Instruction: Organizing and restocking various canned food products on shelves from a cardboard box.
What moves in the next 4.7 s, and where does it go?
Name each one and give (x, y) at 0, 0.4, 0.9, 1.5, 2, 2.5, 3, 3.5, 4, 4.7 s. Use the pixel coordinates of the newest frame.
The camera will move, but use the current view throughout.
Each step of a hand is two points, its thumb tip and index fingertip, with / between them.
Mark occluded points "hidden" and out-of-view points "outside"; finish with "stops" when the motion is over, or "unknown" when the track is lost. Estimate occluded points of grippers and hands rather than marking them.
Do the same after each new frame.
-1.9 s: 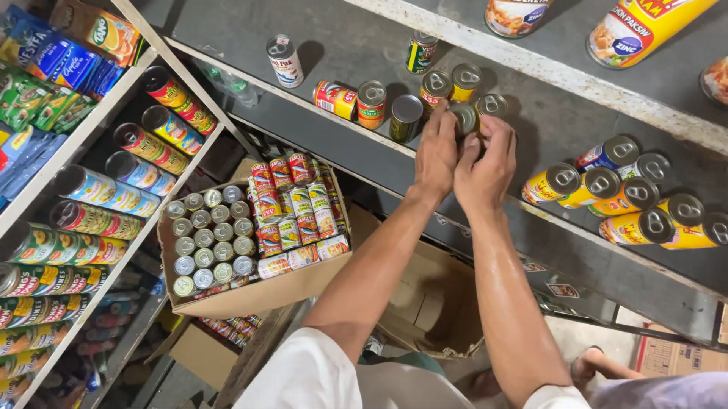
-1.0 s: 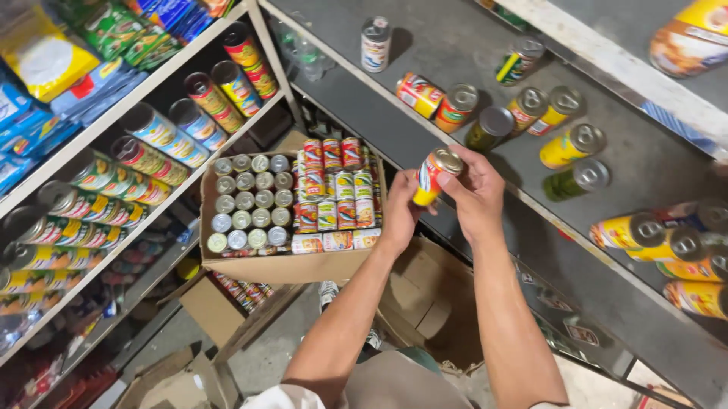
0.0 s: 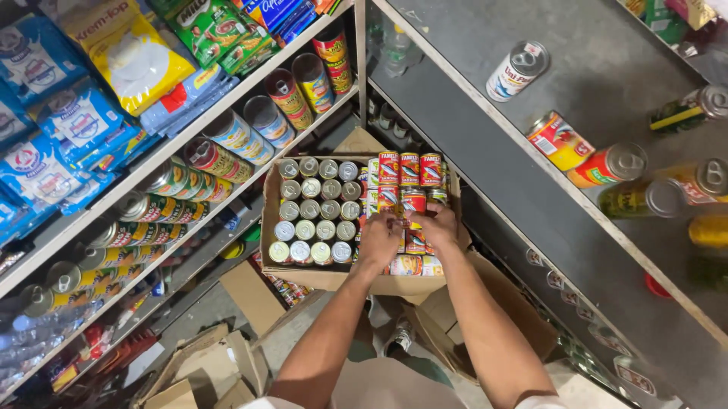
left hand: (396, 223)/(394, 219) (399, 229)/(383, 189) (397, 228)/(385, 186) (397, 227)/(387, 187) (396, 212)/(387, 184) (404, 212)/(383, 173) (402, 213)/(382, 177) (399, 217)/(380, 180) (401, 220)/(376, 177) (397, 218)/(377, 172)
right hand: (407, 213)/(416, 207) (406, 206)/(416, 203) (402, 209)/(417, 203) (405, 206)/(418, 202) (406, 206)/(419, 200) (407, 209)/(421, 202) (408, 210)/(421, 203) (409, 167)/(415, 160) (390, 144)/(392, 148) (384, 153)/(394, 152)

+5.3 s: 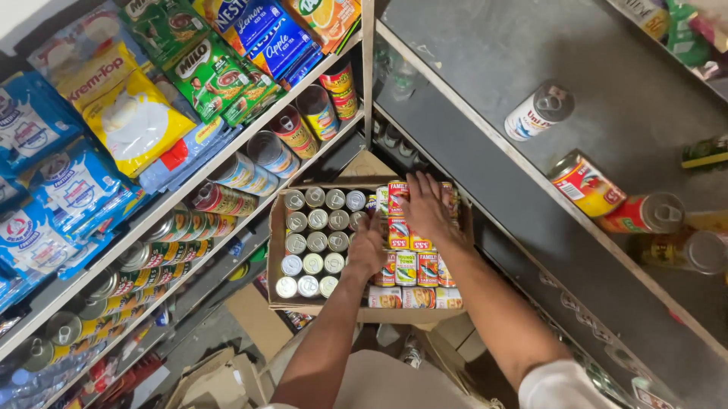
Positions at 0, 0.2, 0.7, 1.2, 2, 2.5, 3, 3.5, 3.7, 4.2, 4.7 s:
yellow 555 can with food picture: hidden hidden outside outside outside outside (708, 238) (696, 272) (698, 287) (714, 293) outside
dark green can with plain lid: (680, 250) (680, 250) (680, 250) (680, 250) (680, 250) (680, 250) (680, 250) (658, 234) (655, 227) (650, 227) (643, 230)
left hand: (383, 255)/(376, 210) (386, 245)/(392, 227) (462, 264)/(444, 276) (600, 342)/(577, 339) outside (671, 304)/(705, 265) (669, 281)/(684, 232) (651, 256)/(665, 210) (646, 249)/(664, 204) (639, 254)/(657, 203) (615, 257)/(657, 187)
right hand: (400, 200)/(412, 174) (410, 233)/(413, 201) (492, 264)/(498, 254) (653, 344)/(660, 333) outside (704, 337)/outside (686, 261)/(722, 212) (688, 297)/(700, 252) (687, 311)/(701, 267) (684, 297)/outside (663, 303)/(715, 275)

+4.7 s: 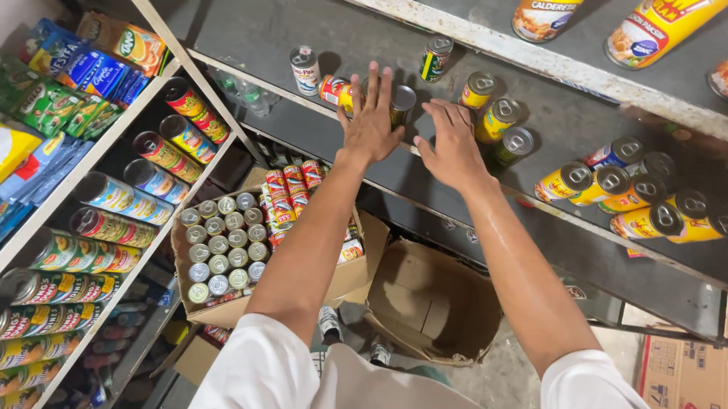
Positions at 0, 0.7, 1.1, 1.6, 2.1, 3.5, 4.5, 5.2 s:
orange-red can with green logo: (386, 98) (386, 98) (383, 97) (380, 98) (382, 91) (379, 95) (334, 157) (288, 180)
dark green can with plain lid: (402, 105) (407, 103) (407, 105) (407, 104) (407, 106) (411, 108) (413, 102) (422, 103)
left hand: (402, 134)/(385, 69) (379, 133)/(373, 86) (392, 119)/(376, 90) (387, 111)/(375, 90) (390, 102)/(381, 89) (387, 109)/(378, 91) (331, 137)/(349, 121) (252, 167)/(288, 157)
right hand: (418, 142)/(426, 105) (399, 117)/(416, 82) (404, 116)/(415, 91) (401, 122)/(416, 92) (398, 125)/(416, 91) (398, 125)/(424, 88) (400, 117)/(426, 83) (322, 182)/(325, 166)

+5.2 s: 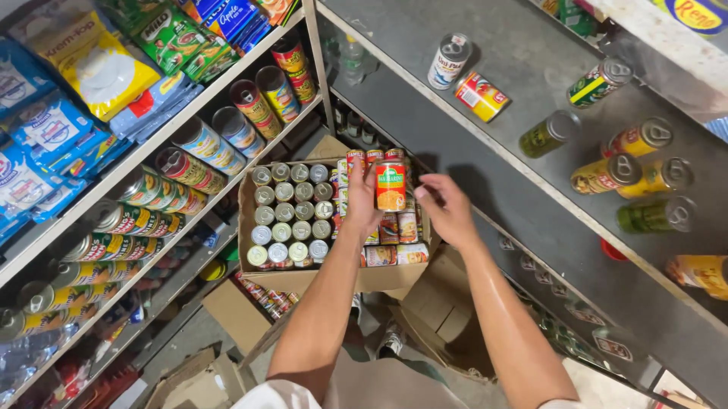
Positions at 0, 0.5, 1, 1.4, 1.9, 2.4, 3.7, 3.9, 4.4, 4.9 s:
orange-red can with green logo: (391, 185) (401, 199) (404, 197) (402, 196) (401, 198) (398, 187) hidden hidden hidden (399, 194)
red and yellow 555 sardine can: (481, 97) (481, 97) (481, 97) (481, 97) (481, 97) (481, 97) (495, 107) (490, 113) (441, 174) (407, 221)
left hand: (353, 160)/(389, 157) (373, 184)/(378, 183) (387, 215)/(379, 172) (394, 213)/(378, 165) (395, 209)/(381, 167) (394, 207)/(382, 165) (480, 132)/(461, 90) (474, 135)/(446, 94) (434, 148)/(438, 155) (384, 199)/(386, 191)
right hand: (420, 194)/(427, 178) (397, 198)/(400, 189) (400, 195)/(407, 188) (398, 192)/(406, 185) (400, 189)/(410, 181) (389, 196)/(408, 186) (495, 128)/(535, 105) (487, 134)/(516, 111) (432, 188)/(456, 170) (403, 235)/(406, 220)

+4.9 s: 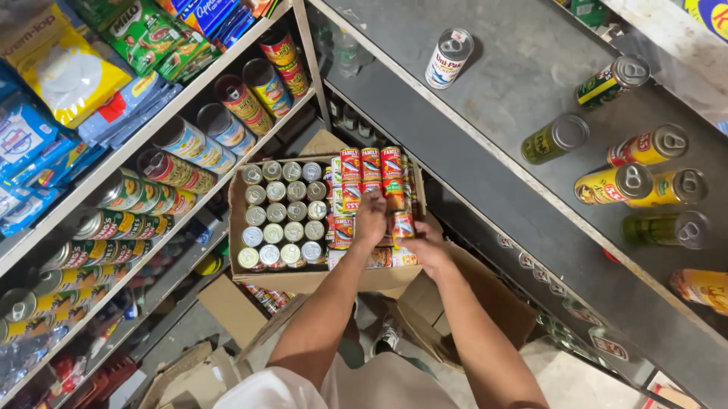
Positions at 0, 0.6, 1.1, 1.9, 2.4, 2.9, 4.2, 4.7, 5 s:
yellow 555 can with food picture: (612, 185) (612, 185) (612, 185) (612, 185) (612, 185) (612, 185) (576, 185) (518, 218) (447, 248)
olive green pull-tab can: (664, 229) (664, 229) (664, 229) (664, 229) (664, 229) (664, 229) (638, 227) stops
left hand: (378, 201)/(380, 193) (387, 213)/(384, 188) (388, 218)/(384, 190) (412, 211)/(407, 207) (506, 251)/(507, 213) (533, 224)/(506, 238) (588, 191)/(598, 179) (532, 229)/(537, 211) (459, 258)/(456, 236)
right hand: (398, 240)/(401, 223) (391, 235)/(397, 223) (392, 236)/(399, 227) (420, 219)/(418, 221) (511, 215)/(457, 209) (529, 243)/(505, 232) (669, 247)/(680, 230) (617, 246)/(705, 244) (474, 254)/(482, 240)

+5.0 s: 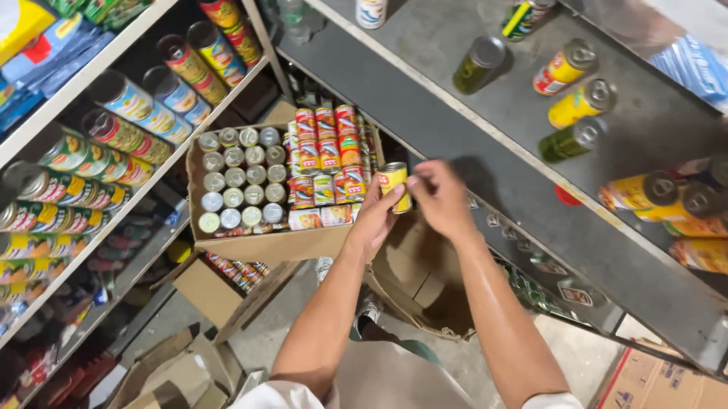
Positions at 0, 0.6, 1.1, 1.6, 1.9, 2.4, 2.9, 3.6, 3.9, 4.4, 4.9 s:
red and yellow 555 sardine can: (354, 182) (350, 181) (348, 181) (353, 182) (351, 181) (351, 182) (350, 182) (349, 177) (338, 169) stops
yellow 555 can with food picture: (395, 187) (327, 198) (325, 179) (331, 181) (328, 178) (327, 177) stops
left hand: (400, 188)/(399, 171) (314, 197)/(314, 188) (327, 187)/(321, 176) (334, 185)/(320, 174) (332, 182)/(317, 165) (334, 176)/(319, 175) (333, 176)/(315, 169) (331, 184)/(321, 176) stops
right hand: (411, 180)/(420, 168) (330, 190)/(339, 170) (346, 166)/(354, 169) (350, 168)/(358, 168) (348, 167)/(358, 166) (349, 169)/(359, 169) (349, 172)/(360, 170) (347, 174)/(357, 167) (339, 172)/(338, 141) (337, 174)/(328, 151) (352, 169)/(359, 145)

